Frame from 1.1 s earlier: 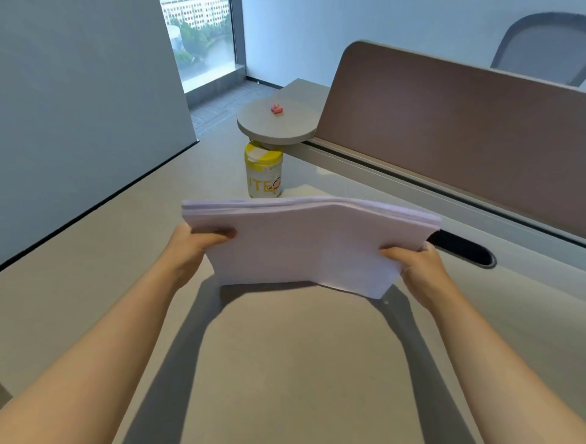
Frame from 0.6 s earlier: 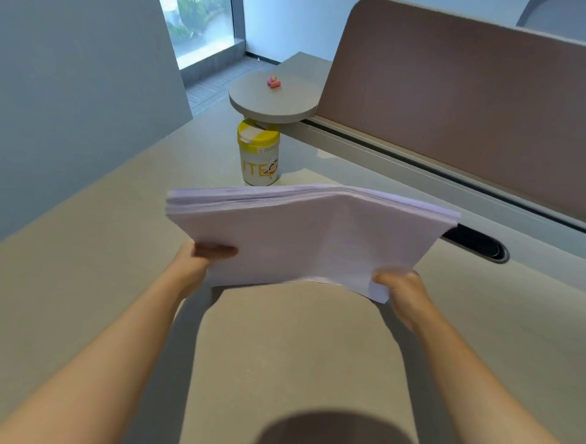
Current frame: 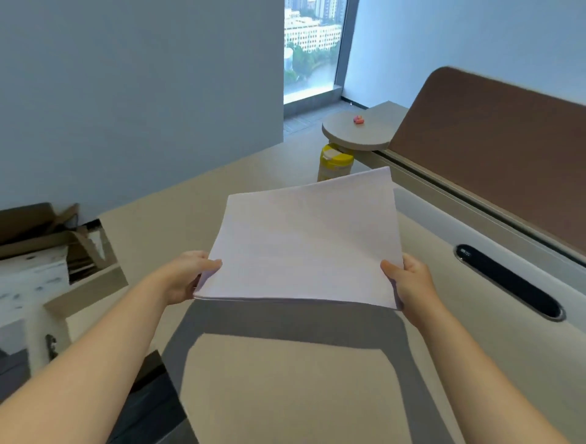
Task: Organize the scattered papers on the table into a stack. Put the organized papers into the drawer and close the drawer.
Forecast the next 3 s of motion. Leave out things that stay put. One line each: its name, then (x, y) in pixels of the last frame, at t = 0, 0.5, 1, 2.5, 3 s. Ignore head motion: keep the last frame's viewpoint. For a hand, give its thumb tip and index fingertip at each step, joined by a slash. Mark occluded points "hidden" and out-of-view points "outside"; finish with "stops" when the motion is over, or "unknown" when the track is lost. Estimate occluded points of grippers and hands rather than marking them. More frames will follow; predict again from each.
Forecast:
stack of white papers: (304, 244) (133, 289) outside (116, 321) (116, 321)
light wooden drawer: (82, 316) (82, 316) (82, 316) (82, 316) (31, 308)
left hand: (222, 262)/(222, 266) (41, 335)/(52, 322) outside (66, 334)/(61, 324) (75, 342)/(66, 344)
right hand: (379, 263)/(374, 257) (244, 271)/(233, 275) (145, 272)/(155, 263) (148, 265)/(151, 250) (160, 270)/(161, 253)

